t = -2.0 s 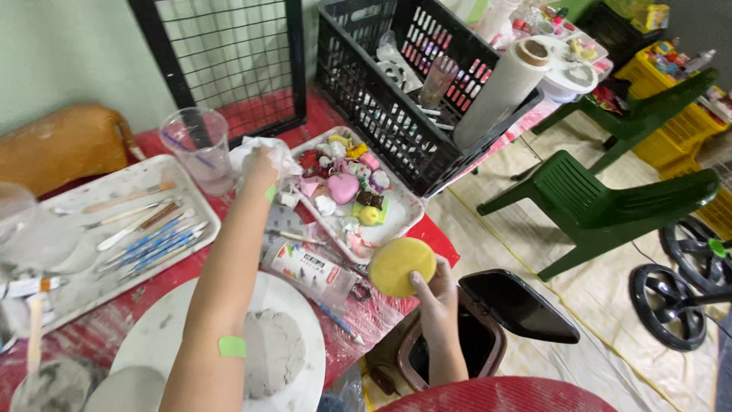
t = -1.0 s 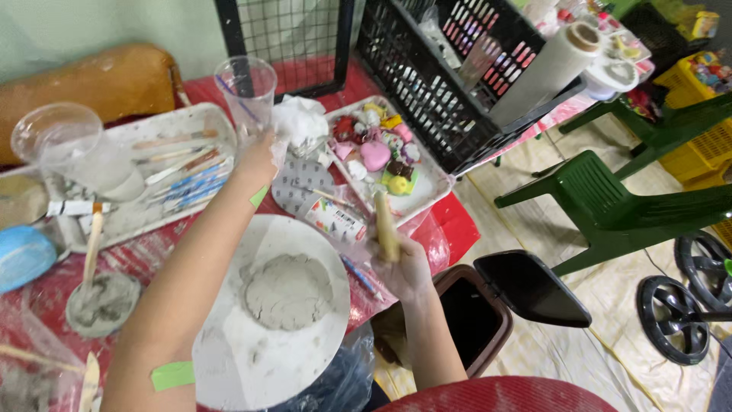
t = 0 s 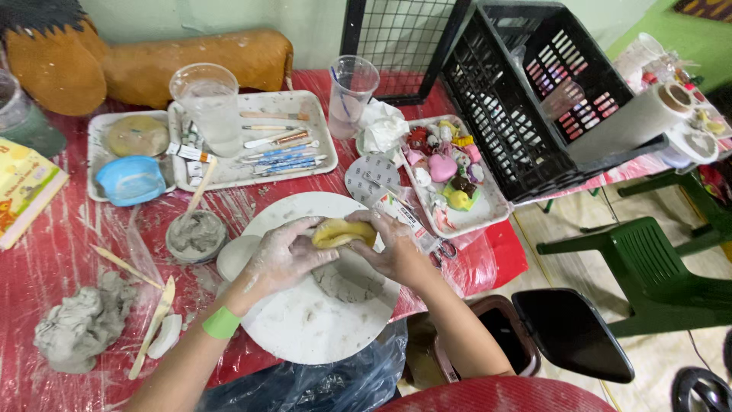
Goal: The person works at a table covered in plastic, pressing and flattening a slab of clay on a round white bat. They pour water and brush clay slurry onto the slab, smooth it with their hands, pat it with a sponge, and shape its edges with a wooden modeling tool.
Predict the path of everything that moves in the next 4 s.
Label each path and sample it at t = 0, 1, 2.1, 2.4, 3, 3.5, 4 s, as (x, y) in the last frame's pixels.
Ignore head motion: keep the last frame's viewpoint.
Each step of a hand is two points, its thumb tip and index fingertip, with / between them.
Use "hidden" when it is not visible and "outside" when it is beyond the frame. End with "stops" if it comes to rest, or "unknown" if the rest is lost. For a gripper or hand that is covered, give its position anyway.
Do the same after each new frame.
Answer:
round yellow sponge: (343, 233) hidden (326, 271) (304, 230) (266, 157) (237, 103) (350, 190)
left hand: (332, 254)/(327, 223) (301, 272)/(305, 241) (299, 255)/(313, 230) (306, 257)/(315, 234) (320, 264)/(324, 238) (326, 265)/(327, 239) (312, 264)/(314, 240)
right hand: (349, 248)/(351, 217) (345, 268)/(332, 256) (346, 293)/(324, 284) (396, 269)/(382, 267) (218, 95)/(210, 88) (242, 92)/(233, 80) (354, 193)/(346, 171)

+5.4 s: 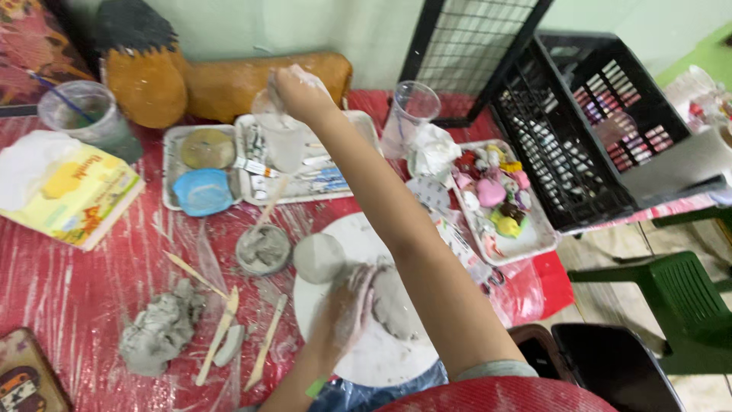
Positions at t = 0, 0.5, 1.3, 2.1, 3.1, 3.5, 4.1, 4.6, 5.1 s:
left hand: (371, 291)/(371, 265) (375, 295)/(374, 268) (352, 293)/(356, 276) (350, 296)/(355, 274) (351, 299)/(357, 275) (352, 297)/(360, 278) (345, 289)/(351, 280) (345, 287)/(347, 265) (346, 291)/(352, 267)
right hand: (272, 86)/(274, 83) (275, 102)/(274, 96) (435, 307)/(414, 294) (430, 334)/(413, 308) (409, 302)/(396, 282) (384, 353)/(373, 337) (395, 361)/(377, 358) (388, 368)/(378, 354) (413, 370)/(388, 365)

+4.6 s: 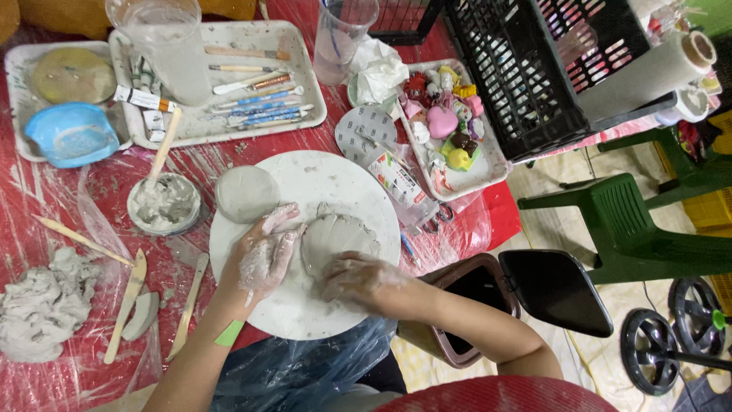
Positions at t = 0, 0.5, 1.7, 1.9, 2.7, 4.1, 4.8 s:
round yellow sponge: hidden hidden (332, 126) (302, 57) hidden (292, 142) (292, 142)
large gray clay slab: (339, 247) (339, 247) (339, 247) (339, 247) (339, 247) (331, 255) (318, 260)
small smooth clay disc: (247, 193) (247, 193) (247, 193) (247, 193) (247, 193) (266, 202) (318, 198)
left hand: (287, 237)/(289, 212) (289, 240)/(294, 214) (314, 254)/(311, 244) (317, 253)/(312, 242) (336, 256)/(329, 244) (352, 312)/(321, 245) (321, 323)/(297, 264)
right hand: (340, 312)/(329, 300) (364, 311)/(337, 311) (336, 128)/(334, 104) (310, 68)/(308, 41) (179, 15)/(196, 20) (347, 262)/(340, 226) (327, 295)/(318, 238)

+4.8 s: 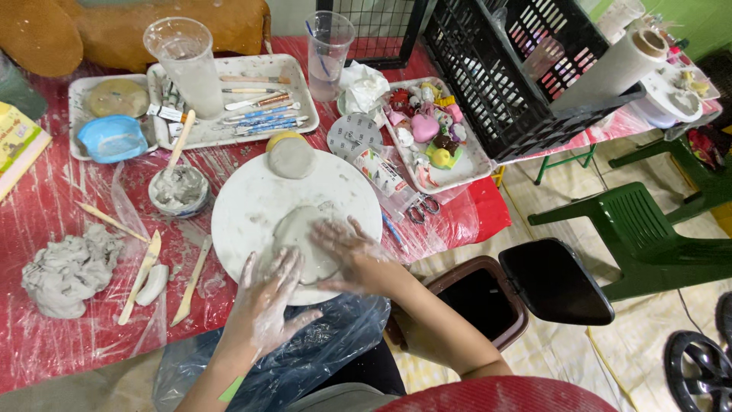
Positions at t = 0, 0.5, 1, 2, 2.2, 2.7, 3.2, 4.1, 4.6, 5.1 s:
large gray clay slab: (309, 243) (323, 236) (311, 239) (311, 239) (311, 239) (319, 242) (314, 238) stops
small smooth clay disc: (291, 158) (256, 170) (290, 160) (290, 160) (290, 160) (282, 158) stops
wooden modeling tool: (192, 280) (192, 280) (223, 279) (283, 277) (315, 267) (358, 289) (345, 277) (368, 234) (330, 198) (369, 189)
left hand: (318, 315)/(295, 257) (292, 282)/(287, 254) (231, 273)/(219, 255) (275, 282)/(266, 275) (312, 270)/(297, 248) (290, 265)/(275, 236) (286, 260)/(269, 224) (277, 259)/(261, 219) (275, 254)/(263, 215) (274, 245)/(260, 209)
right hand: (324, 288)/(315, 234) (363, 273)/(359, 240) (410, 239)/(420, 220) (338, 269)/(334, 243) (335, 278)/(319, 255) (384, 301)/(377, 291) (363, 289)/(354, 279) (379, 243)/(379, 237) (333, 204)/(333, 199) (384, 190)/(387, 183)

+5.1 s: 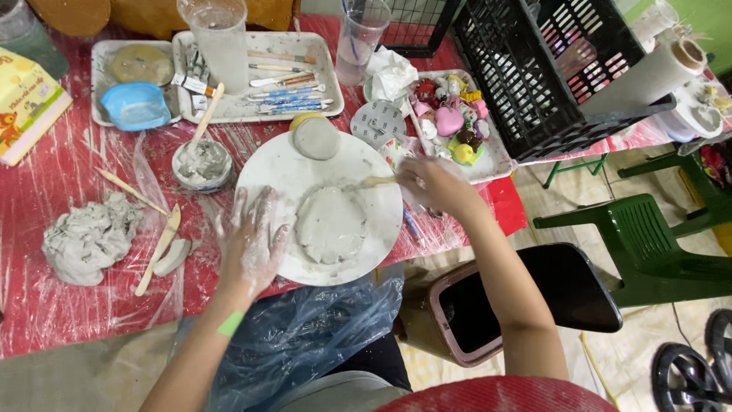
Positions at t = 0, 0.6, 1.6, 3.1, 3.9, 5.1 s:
large gray clay slab: (332, 224) (351, 204) (346, 202) (338, 224) (328, 231) (322, 234)
small smooth clay disc: (316, 138) (256, 174) (257, 176) (287, 156) stops
wooden modeling tool: (387, 180) (363, 241) (391, 214) (365, 173) (373, 179) (370, 184)
left hand: (288, 228)/(277, 191) (313, 250)/(299, 212) (306, 245)/(297, 202) (326, 247)/(314, 196) (351, 273)/(319, 207) (331, 307)/(311, 237)
right hand: (401, 182)/(404, 175) (374, 256)/(377, 246) (392, 224)/(393, 216) (374, 190)/(371, 181) (378, 210)/(377, 199) (375, 212)/(373, 201)

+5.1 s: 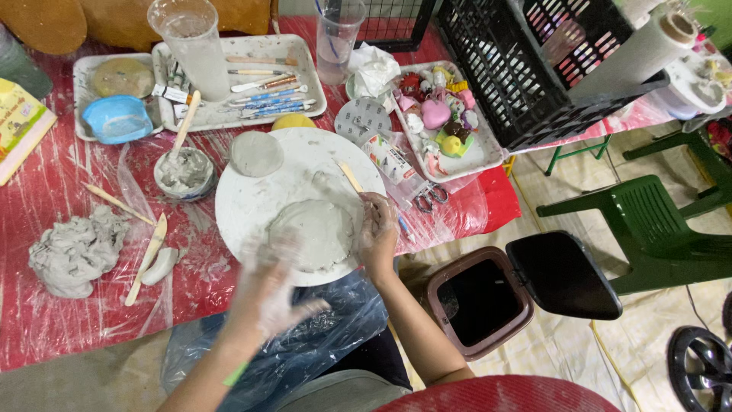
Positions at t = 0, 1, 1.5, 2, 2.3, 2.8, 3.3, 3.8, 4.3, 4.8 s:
large gray clay slab: (311, 235) (299, 233) (263, 202) (268, 182) (267, 193) (273, 212) stops
small smooth clay disc: (255, 153) (265, 146) (353, 158) (371, 190) (362, 169) (355, 154) stops
wooden modeling tool: (353, 182) (335, 216) (459, 215) (397, 242) (397, 220) (412, 229) stops
clear plastic bottle with label: (395, 167) (395, 167) (395, 167) (395, 167) (395, 167) (407, 155) (279, 191) (317, 211) (319, 213) (319, 223)
left hand: (326, 307)/(303, 238) (350, 307)/(332, 242) (289, 296)/(274, 242) (292, 295)/(280, 245) (313, 300)/(307, 253) (317, 289)/(319, 257) (223, 242)/(214, 206) (221, 237)/(247, 208) (230, 241)/(255, 210) (220, 244)/(255, 208)
right hand: (367, 210)/(364, 199) (349, 247)/(345, 228) (453, 242)/(460, 228) (401, 261)/(403, 251) (407, 223)/(401, 213) (402, 172)/(420, 133) (279, 216)/(269, 164) (256, 200)/(248, 175) (263, 208)/(250, 182) (275, 233)/(264, 202)

